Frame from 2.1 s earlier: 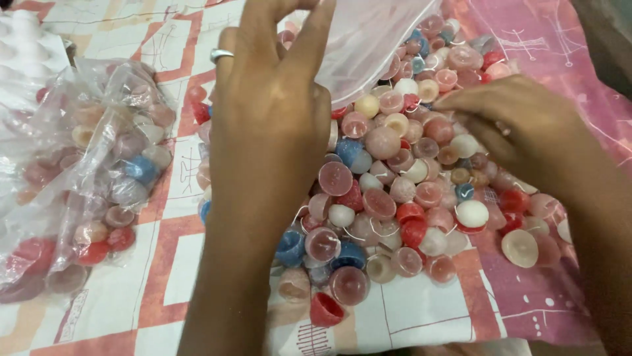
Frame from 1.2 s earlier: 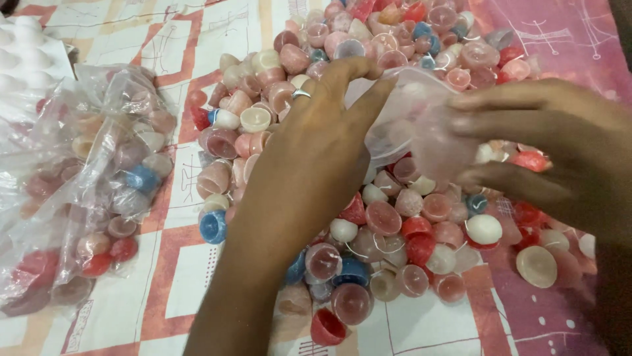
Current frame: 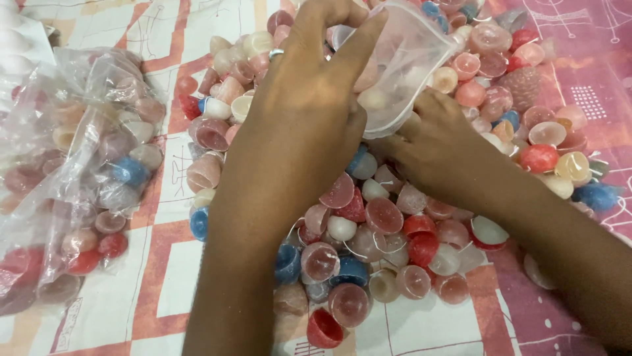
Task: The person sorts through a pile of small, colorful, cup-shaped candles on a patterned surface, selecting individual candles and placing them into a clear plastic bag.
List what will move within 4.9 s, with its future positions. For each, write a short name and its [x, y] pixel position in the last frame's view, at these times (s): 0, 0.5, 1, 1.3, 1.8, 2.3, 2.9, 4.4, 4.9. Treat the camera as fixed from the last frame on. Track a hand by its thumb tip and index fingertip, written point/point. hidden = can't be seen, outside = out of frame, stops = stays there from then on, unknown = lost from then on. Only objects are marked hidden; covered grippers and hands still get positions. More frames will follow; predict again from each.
clear zip bag with white seal: [400, 67] [399, 66] [400, 61] [403, 61] [406, 73] [406, 80] [396, 75] [412, 59] [401, 81]
blue cup candle: [357, 158] [357, 158] [357, 158] [357, 158] [365, 173] [433, 160] [356, 95] hidden [364, 95]
red cup candle: [352, 206] [352, 206] [352, 206] [352, 206] [352, 206] [352, 206] [352, 206] [388, 102] [360, 100]
left hand: [346, 98]/[383, 19] [338, 103]/[380, 20] [335, 102]/[373, 19] [337, 104]/[371, 23] [337, 114]/[387, 33] [340, 124]/[397, 39] [347, 107]/[386, 37] [355, 131]/[393, 48] [347, 106]/[378, 31]
right hand: [393, 158]/[375, 140] [377, 188]/[357, 165] [384, 189]/[364, 156] [371, 183]/[360, 147] [373, 193]/[360, 145] [443, 198]/[425, 147] [414, 113]/[422, 84] [386, 136]/[400, 99] [403, 185]/[393, 172]

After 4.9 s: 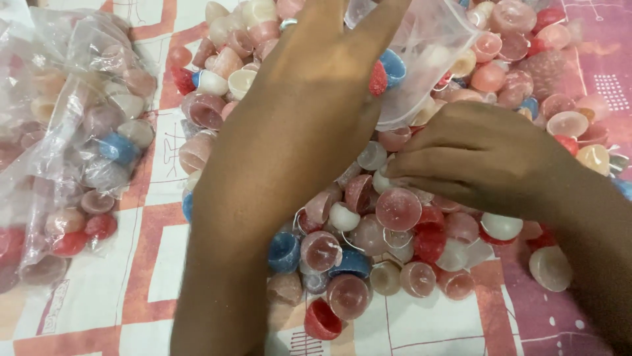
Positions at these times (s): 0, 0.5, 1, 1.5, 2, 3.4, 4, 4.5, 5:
clear zip bag with white seal: [423, 57] [420, 62] [422, 57] [422, 58] [425, 57] [424, 48] [446, 68] [462, 93] [450, 85]
blue cup candle: [391, 68] [385, 74] [389, 71] [388, 71] [392, 73] hidden [474, 121] [483, 144] [450, 131]
red cup candle: [377, 78] [373, 86] [377, 83] hidden hidden hidden [395, 152] [413, 173] [393, 153]
left hand: [357, 86]/outside [344, 88]/outside [353, 81]/outside [354, 104]/outside [347, 89]/[402, 3] [378, 116]/[423, 70] [344, 20]/[332, 10] [384, 122]/[344, 86] [400, 87]/[375, 34]
right hand: [413, 177]/[403, 162] [434, 198]/[407, 173] [399, 165]/[391, 141] [365, 198]/[352, 164] [363, 210]/[347, 173] [424, 101]/[439, 65] [568, 7]/outside [566, 74]/[580, 50] [557, 38]/outside

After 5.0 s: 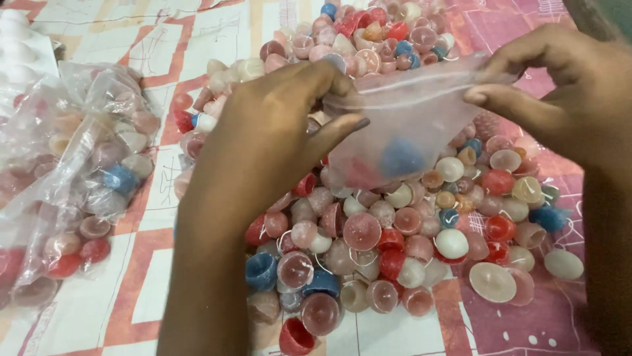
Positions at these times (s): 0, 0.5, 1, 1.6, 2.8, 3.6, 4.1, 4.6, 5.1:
clear zip bag with white seal: [403, 127] [416, 143] [421, 164] [408, 176] [398, 175] [397, 181] [405, 177] [408, 179] [406, 186]
blue cup candle: [402, 158] [412, 164] [405, 180] [407, 184] [396, 192] [399, 194] [402, 188] [401, 188] [399, 196]
red cup candle: [361, 173] [369, 177] [366, 184] hidden [359, 196] [360, 199] hidden hidden hidden
left hand: [363, 125]/[346, 91] [383, 119]/[382, 94] [380, 132]/[392, 124] [397, 182]/[372, 158] [388, 146]/[390, 143] [392, 154]/[388, 154] [372, 180]/[374, 169] [377, 176]/[380, 166] [385, 181]/[378, 175]
right hand: [477, 98]/[496, 71] [474, 113]/[478, 99] [436, 181]/[440, 137] [439, 173]/[438, 157] [423, 190]/[422, 148] [426, 196]/[424, 168] [429, 186]/[424, 162] [431, 178]/[426, 167] [429, 187]/[425, 176]

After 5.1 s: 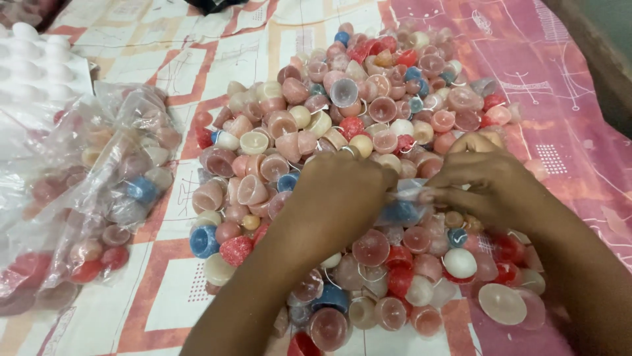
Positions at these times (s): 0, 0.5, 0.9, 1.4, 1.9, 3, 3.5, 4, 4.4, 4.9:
clear zip bag with white seal: [407, 202] [358, 138] [33, 171] [7, 173] outside [42, 182] stops
blue cup candle: [400, 211] [350, 152] [15, 156] [2, 161] outside [28, 171] stops
red cup candle: hidden [318, 195] [26, 202] hidden hidden [32, 203] stops
left hand: [387, 197]/[381, 190] [326, 127]/[315, 134] [3, 152]/[6, 160] [96, 171]/[81, 155] [74, 176]/[59, 150] [237, 101]/[234, 89] [252, 106]/[286, 111] [358, 221]/[365, 193] [422, 296]/[444, 281] [449, 280]/[463, 271]
right hand: [430, 203]/[426, 192] [494, 130]/[498, 94] [499, 131]/[495, 111] [480, 144]/[473, 123] [483, 154]/[475, 133] [473, 161]/[466, 147] [492, 151]/[484, 140] outside outside outside

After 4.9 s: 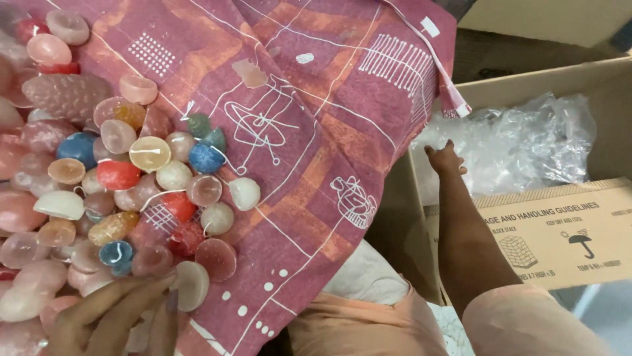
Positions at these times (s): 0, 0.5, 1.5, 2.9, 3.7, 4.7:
clear zip bag with red line: hidden [535, 140] outside outside outside outside
left hand: [166, 294]/[158, 282] [107, 310]/[104, 288] outside outside outside outside
right hand: [427, 147]/[454, 138] [552, 146]/[541, 147] outside outside outside [63, 307]/[20, 260]

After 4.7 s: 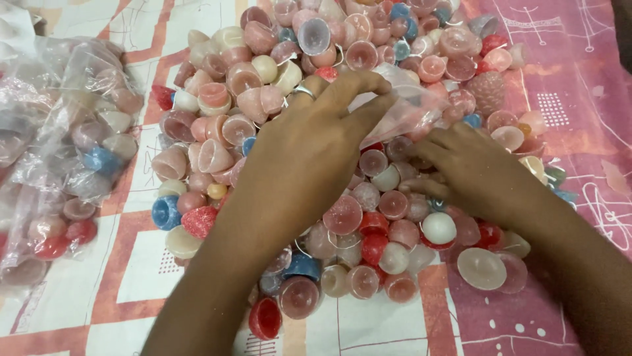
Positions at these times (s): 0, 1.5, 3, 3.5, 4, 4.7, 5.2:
clear zip bag with red line: [400, 107] [417, 115] [409, 131] [400, 121] [405, 122] [406, 120] [446, 125]
white dome candle: [438, 227] [436, 222] [381, 143] [377, 135] [381, 138] [384, 135] [426, 160]
off-white cup candle: [447, 145] [447, 145] [469, 130] [393, 119] [396, 119] [400, 118] [467, 152]
cream cup candle: [385, 178] [385, 178] [385, 178] [385, 178] [390, 177] [425, 186] [482, 202]
left hand: [343, 139]/[384, 98] [364, 154]/[404, 82] [366, 155]/[403, 91] [362, 143]/[402, 75] [359, 144]/[401, 74] [361, 137]/[402, 89] [397, 122]/[372, 97]
right hand: [405, 191]/[403, 149] [440, 240]/[413, 200] [459, 163]/[455, 110] [459, 144]/[468, 133] [418, 190]/[402, 176] [434, 152]/[448, 110] [494, 92]/[523, 40]

